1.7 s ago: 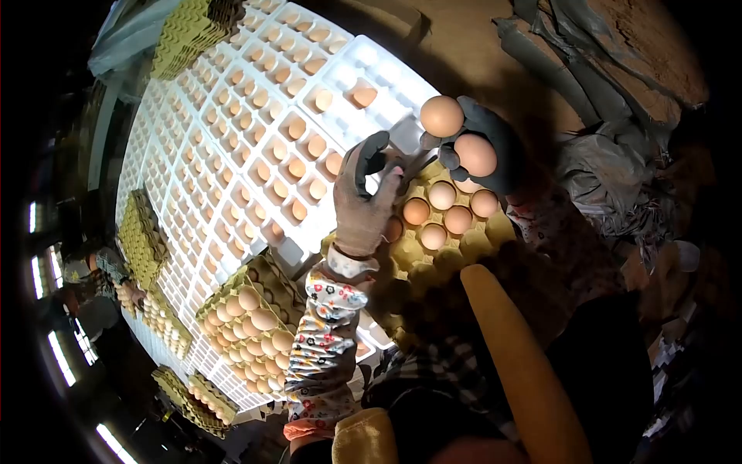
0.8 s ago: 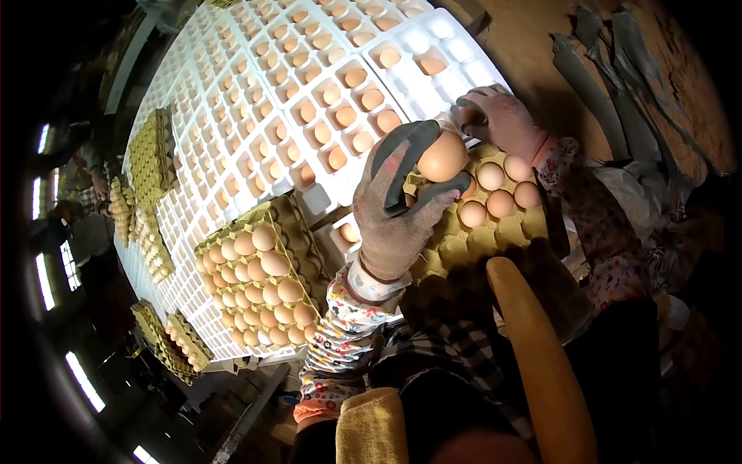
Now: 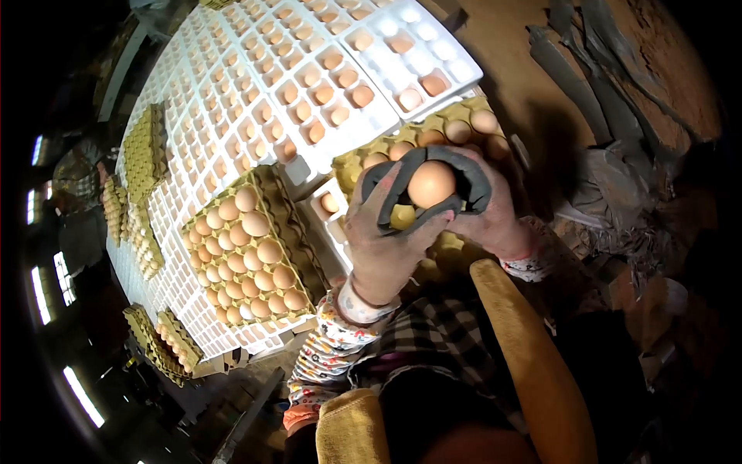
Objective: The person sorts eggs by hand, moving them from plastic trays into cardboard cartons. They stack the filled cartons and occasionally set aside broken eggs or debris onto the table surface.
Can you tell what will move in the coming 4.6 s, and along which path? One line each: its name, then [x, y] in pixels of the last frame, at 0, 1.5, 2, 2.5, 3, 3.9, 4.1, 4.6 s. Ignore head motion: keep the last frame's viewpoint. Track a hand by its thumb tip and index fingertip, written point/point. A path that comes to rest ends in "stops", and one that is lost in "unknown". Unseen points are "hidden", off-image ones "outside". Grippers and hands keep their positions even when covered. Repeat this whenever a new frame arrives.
yellow cardboard egg tray: [247, 253] [247, 253] [247, 253] [247, 253] [247, 253] [237, 264] [230, 259] [242, 242]
large brown egg: [431, 184] [395, 109] [392, 76] stops
brown egg: hidden hidden hidden [393, 205] [384, 221] [149, 258] [170, 264] [145, 209]
brown egg: [470, 156] [470, 156] [470, 156] [470, 156] [435, 60] hidden hidden hidden
left hand: [449, 212]/[415, 158] [404, 115]/[382, 83] [427, 89]/[418, 72] [373, 183]/[399, 180] [369, 195]/[393, 201] [149, 258]/[144, 249] [168, 262]/[166, 259] [148, 210]/[141, 206]
right hand: [429, 217]/[432, 151] [517, 140]/[516, 122] [473, 102]/[462, 77] [487, 157]/[484, 135] [432, 70]/[442, 42] [259, 278]/[238, 244] [243, 267]/[228, 243] [252, 244]/[252, 221]

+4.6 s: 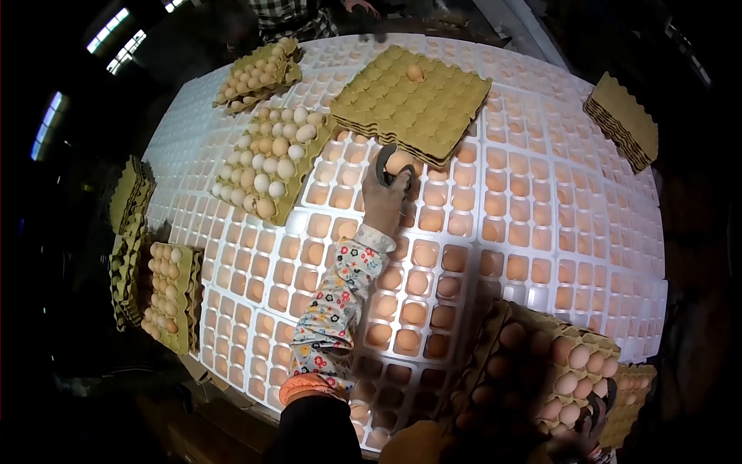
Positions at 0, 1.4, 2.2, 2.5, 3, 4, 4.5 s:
yellow cardboard egg tray: [626, 400] [626, 400] [626, 400] [626, 400] [626, 400] [648, 400] [328, 368]
pale egg: [646, 382] [646, 382] [665, 349] [658, 342] [658, 342] hidden hidden
brown egg: [632, 382] [632, 382] [667, 341] [673, 327] [681, 305] hidden hidden
left hand: [408, 174]/[396, 152] [622, 400]/[638, 381] [659, 347]/[657, 334] [666, 289]/[664, 276] [652, 362]/[659, 347] outside/[604, 458] [331, 435]/[275, 434]
right hand: [563, 393]/[571, 372] [643, 415]/[653, 401] [669, 356]/[671, 344] [675, 308]/[675, 301] [645, 383]/[649, 365] unknown

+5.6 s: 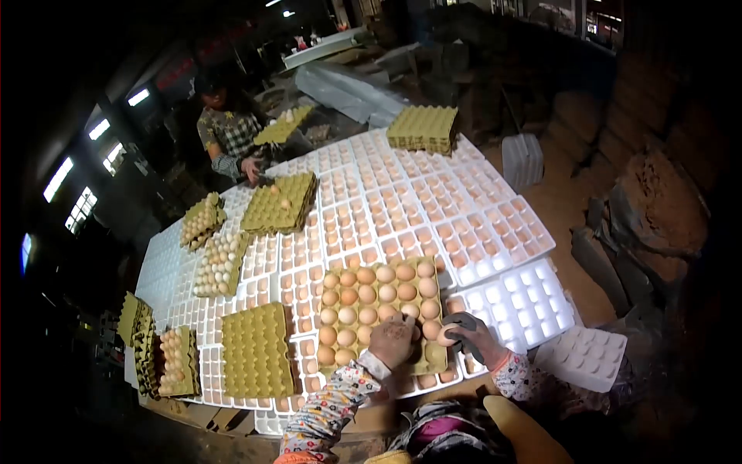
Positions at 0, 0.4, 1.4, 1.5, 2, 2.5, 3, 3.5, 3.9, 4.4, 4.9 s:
handful of brown eggs: [446, 334] [435, 329] [553, 302] [546, 302] hidden hidden hidden hidden hidden hidden hidden
handful of brown eggs: hidden hidden hidden hidden hidden [393, 271] [385, 248] [358, 260] [465, 259] [479, 266] hidden
handful of brown eggs: hidden hidden hidden hidden hidden [427, 284] [422, 268] [383, 270] [493, 295] [508, 272] hidden
left hand: [413, 337]/[410, 324] [409, 322]/[408, 301] [531, 318]/[531, 305] [533, 309]/[534, 297] [542, 286]/[534, 270] [399, 270]/[392, 261] [383, 251]/[385, 246] [352, 259]/[353, 259] [462, 255]/[454, 255] [491, 274]/[482, 259] [438, 296]/[434, 275]
right hand: [448, 335]/[445, 323] [435, 337]/[435, 314] [552, 309]/[557, 292] [551, 308]/[553, 291] [548, 271]/[548, 264] [428, 296]/[425, 269] [425, 272]/[422, 254] [389, 275]/[385, 261] [493, 297]/[490, 286] [508, 279]/[502, 264] [487, 272]/[489, 250]

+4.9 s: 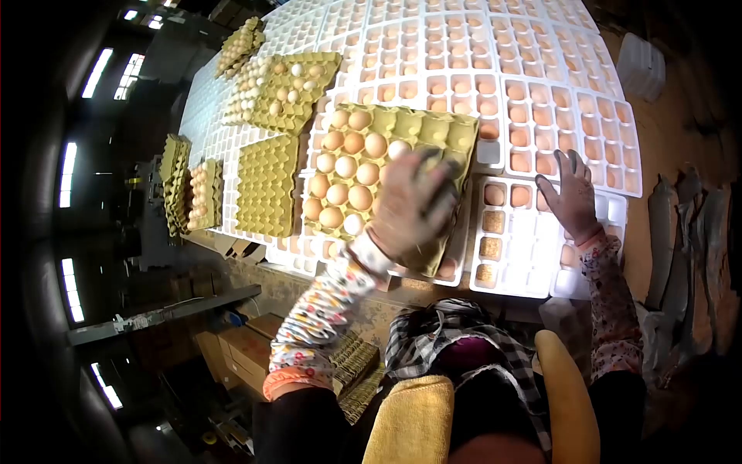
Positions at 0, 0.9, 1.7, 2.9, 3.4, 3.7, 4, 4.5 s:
handful of brown eggs: hidden [321, 138] [317, 168] hidden hidden hidden hidden hidden
handful of pale eggs: hidden hidden hidden hidden [292, 146] [340, 168] [278, 160] [279, 194]
handful of brown eggs: hidden hidden hidden hidden [392, 165] [359, 170] [355, 168] [353, 181]
left hand: [446, 195]/[449, 163] [316, 139]/[327, 126] [296, 166]/[329, 141] [425, 265]/[431, 242] [282, 141]/[296, 136] [337, 176]/[345, 152] [276, 149]/[294, 137] [275, 184]/[293, 182]
right hand: [544, 180]/[561, 152] [358, 104]/[367, 91] [402, 165]/[410, 140] [521, 227]/[530, 208] [381, 158]/[385, 151] [353, 166]/[368, 147] [348, 164]/[357, 151] [345, 208]/[353, 185]

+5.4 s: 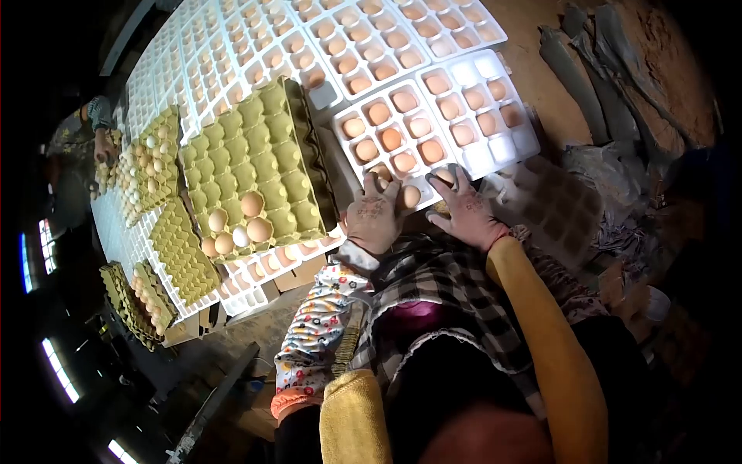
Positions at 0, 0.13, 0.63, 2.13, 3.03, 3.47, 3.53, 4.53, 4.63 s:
yellow cardboard egg tray: [246, 172] [246, 172] [246, 172] [246, 172] [246, 172] [246, 172] [246, 172] [242, 183] [234, 186]
light brown egg: hidden hidden hidden [210, 247] [406, 111] [480, 59] hidden hidden hidden
brown egg: hidden hidden hidden [241, 209] [523, 138] [528, 159] [517, 153] hidden hidden
left hand: [402, 206]/[399, 182] [451, 190]/[452, 158] [474, 92]/[470, 89] [209, 253]/[202, 233] [404, 138]/[396, 93] [479, 89]/[481, 68] [469, 118]/[474, 98] [198, 248]/[200, 237] [195, 234]/[200, 225]
right hand: [437, 212]/[439, 177] [475, 176]/[479, 155] [495, 151]/[497, 134] [248, 216]/[237, 189] [517, 138]/[525, 123] [509, 143]/[511, 135] [502, 145]/[504, 136] [248, 180]/[256, 155] [234, 185]/[242, 164]

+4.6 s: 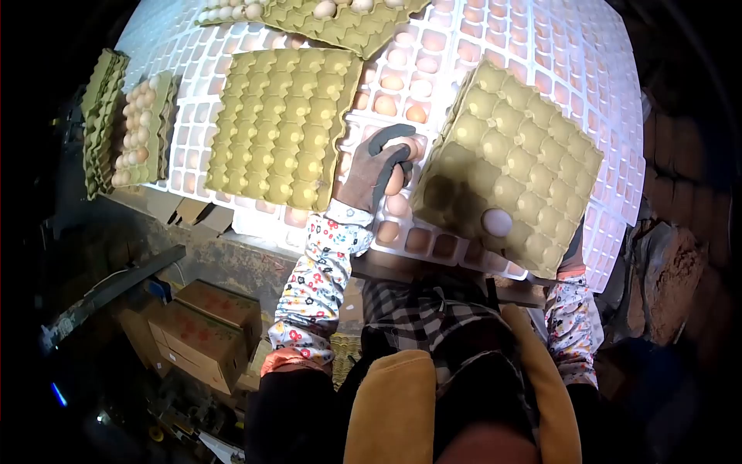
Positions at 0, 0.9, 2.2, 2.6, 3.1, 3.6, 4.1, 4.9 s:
yellow cardboard egg tray: [510, 166] [581, 225] [593, 255] [639, 174] [632, 160] stops
cardboard tray of brown eggs: hidden [542, 230] hidden [591, 250] stops
white egg: [497, 222] [562, 307] [608, 282] [556, 237] [506, 177] [506, 177] [506, 177] hidden
left hand: [406, 145]/[416, 140] [522, 214]/[521, 201] [621, 288]/[611, 271] [571, 243]/[561, 223] [576, 277]/[592, 259] [586, 288]/[585, 274] [582, 266]/[598, 250] [502, 259]/[509, 235]
right hand: [566, 200]/[557, 177] [566, 260]/[563, 243] [633, 299]/[634, 284] [657, 234]/[667, 226] [640, 281]/[641, 268] [571, 310]/[582, 296] [583, 299]/[595, 287] [588, 269]/[597, 258]

